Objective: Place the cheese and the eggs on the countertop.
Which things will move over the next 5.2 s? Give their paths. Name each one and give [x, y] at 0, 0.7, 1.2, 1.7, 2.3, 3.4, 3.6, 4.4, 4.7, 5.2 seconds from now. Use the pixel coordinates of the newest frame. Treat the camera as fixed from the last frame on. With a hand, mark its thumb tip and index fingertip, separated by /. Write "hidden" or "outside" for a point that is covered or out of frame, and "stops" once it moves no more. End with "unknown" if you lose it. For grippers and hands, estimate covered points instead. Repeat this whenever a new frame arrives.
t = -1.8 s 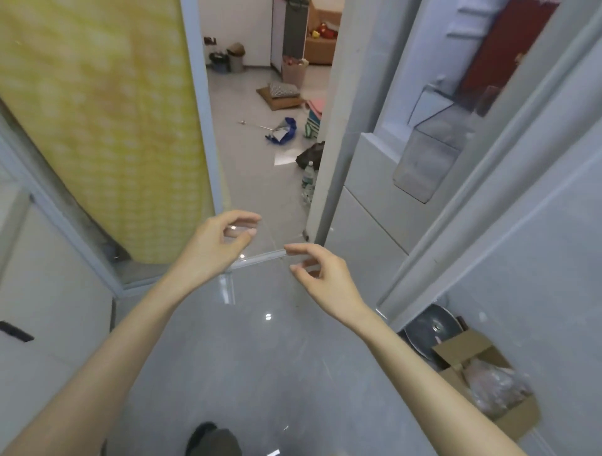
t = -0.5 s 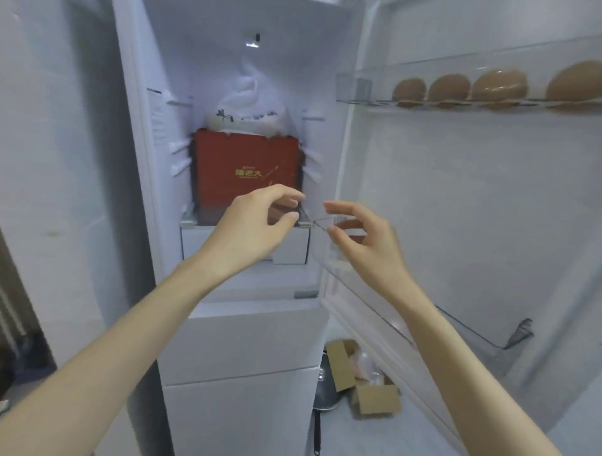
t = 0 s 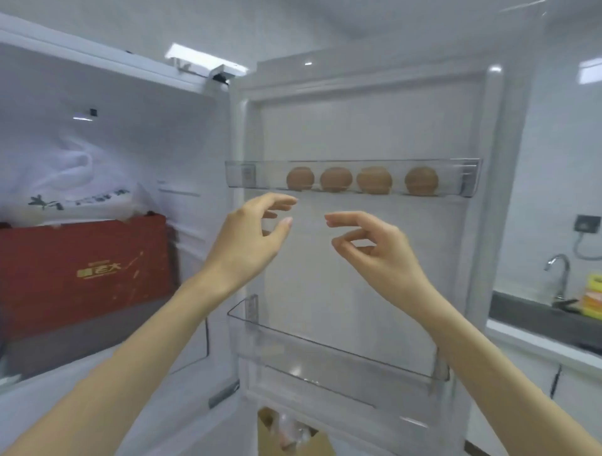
brown egg: [300, 179] [300, 179] [302, 177] [311, 128] [455, 155] [580, 290] [542, 273] [456, 264] [439, 267] [429, 278]
brown egg: [336, 179] [336, 179] [338, 176] [357, 127] [528, 170] outside [587, 276] [478, 259] [456, 264] [439, 275]
left hand: [289, 217]/[297, 200] [309, 154]/[310, 152] [308, 181]/[310, 180] [321, 133]/[315, 121] [476, 166]/[460, 146] [596, 293]/[574, 285] [552, 274]/[539, 270] [463, 263]/[455, 261] [445, 267]/[438, 264] [434, 278]/[430, 275]
right hand: [337, 240]/[327, 219] [341, 154]/[333, 144] [335, 186]/[334, 177] [354, 139]/[358, 126] [512, 184]/[538, 151] outside [582, 283]/[584, 269] [476, 261]/[477, 256] [454, 264]/[454, 262] [437, 275]/[439, 273]

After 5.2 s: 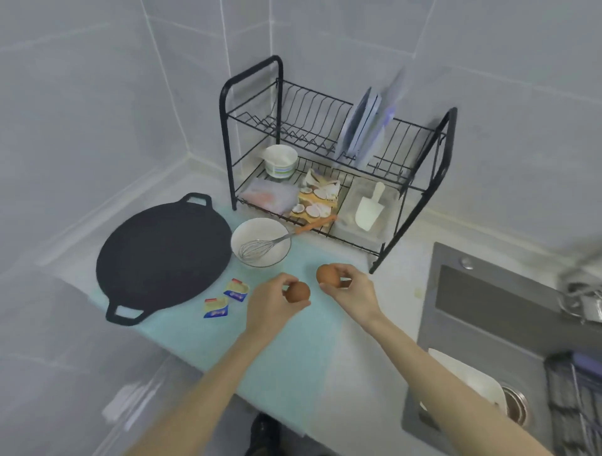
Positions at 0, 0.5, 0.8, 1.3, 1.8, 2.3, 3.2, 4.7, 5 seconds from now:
brown egg: [298, 292] [303, 275] stops
brown egg: [328, 275] [319, 259] stops
left hand: [312, 304]/[300, 284] [308, 278]/[303, 265] [310, 275]/[304, 263] [309, 279]/[301, 253] [288, 285]/[280, 260] [194, 378]/[185, 343] unknown
right hand: [321, 285]/[328, 268] [314, 268]/[318, 253] [316, 271]/[319, 254] [320, 268]/[323, 249] [331, 278]/[326, 259] [278, 347]/[263, 329] unknown

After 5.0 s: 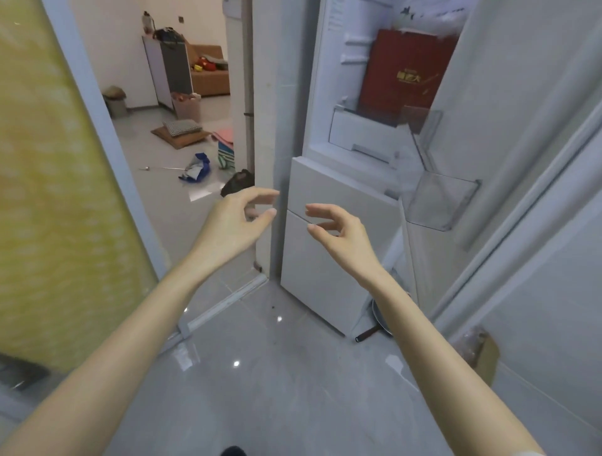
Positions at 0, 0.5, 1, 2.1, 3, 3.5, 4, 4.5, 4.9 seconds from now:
brown egg: hidden hidden outside outside outside outside [541, 61] hidden hidden
left hand: [273, 209]/[281, 190] [282, 113]/[294, 101] [332, 37]/[349, 22] outside outside outside [483, 57]/outside unknown
right hand: [309, 226]/[304, 206] [303, 132]/[303, 119] [349, 65]/[354, 50] outside outside outside [489, 168]/outside unknown

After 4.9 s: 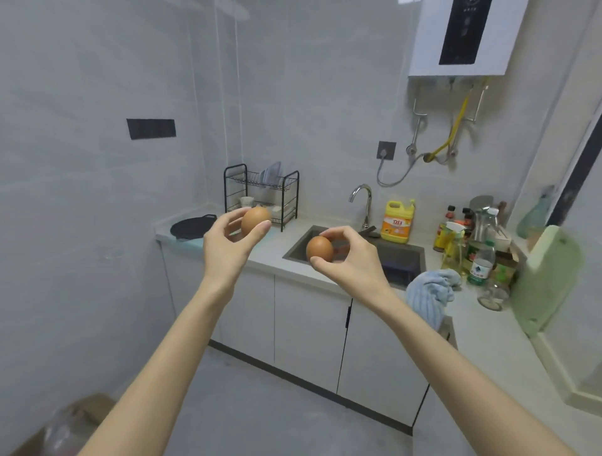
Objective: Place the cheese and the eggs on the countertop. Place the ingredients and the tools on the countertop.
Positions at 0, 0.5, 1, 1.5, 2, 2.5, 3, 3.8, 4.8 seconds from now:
brown egg: [256, 222] [257, 213] [254, 216] [244, 223] [244, 231] [246, 233] [245, 230] [250, 208] hidden
brown egg: [320, 250] [288, 216] [272, 216] [261, 223] [258, 233] [257, 234] [257, 234] hidden hidden
left hand: [270, 223]/[253, 208] [265, 212]/[257, 206] [259, 217]/[253, 212] [249, 225]/[243, 222] [246, 233]/[245, 229] [248, 234]/[247, 230] [247, 231]/[245, 227] [231, 210]/[229, 205] [176, 239]/[160, 227]
right hand: [313, 260]/[320, 238] [284, 218]/[288, 208] [270, 215]/[272, 208] [260, 220]/[262, 217] [254, 228]/[259, 227] [253, 229]/[259, 229] [254, 227]/[262, 229] [252, 212]/[250, 209] [175, 250]/[164, 245]

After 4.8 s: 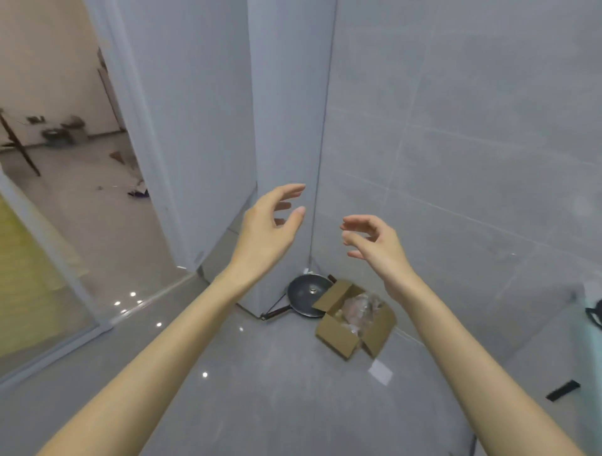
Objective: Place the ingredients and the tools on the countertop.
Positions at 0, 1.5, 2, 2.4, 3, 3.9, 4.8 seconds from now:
upper fridge door: [188, 113] [91, 99] [118, 84] [160, 85] [184, 88] [184, 93] hidden
left hand: [301, 206]/[305, 184] [103, 172]/[107, 145] [121, 147]/[119, 121] [160, 134]/[156, 115] [184, 127]/[180, 110] [171, 137]/[177, 128] [230, 183]/[242, 176]
right hand: [345, 233]/[344, 221] [142, 158]/[143, 140] [151, 141]/[149, 126] [183, 135]/[175, 120] [197, 135]/[195, 121] [155, 152]/[163, 139] [183, 216]/[198, 201]

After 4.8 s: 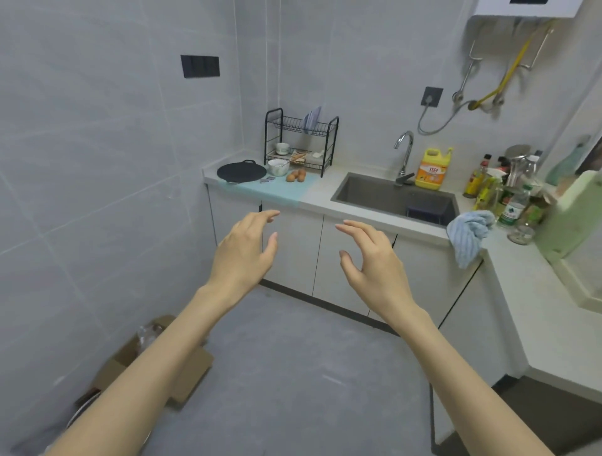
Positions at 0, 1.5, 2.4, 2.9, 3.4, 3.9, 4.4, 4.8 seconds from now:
translucent plastic bag with red print: hidden [278, 157] [278, 157] [279, 158] [280, 157] [282, 147] [287, 196] [286, 200]
left hand: [273, 233]/[276, 211] [262, 153]/[263, 148] [266, 149]/[268, 146] [267, 156]/[268, 154] [266, 154]/[267, 150] [263, 137]/[266, 135] [275, 143]/[278, 141] [273, 142]/[277, 140]
right hand: [344, 251]/[339, 224] [287, 157]/[285, 150] [278, 147]/[279, 146] [276, 156]/[277, 159] [280, 152]/[276, 154] [283, 134]/[283, 134] [287, 171]/[286, 173] [287, 145]/[287, 145]

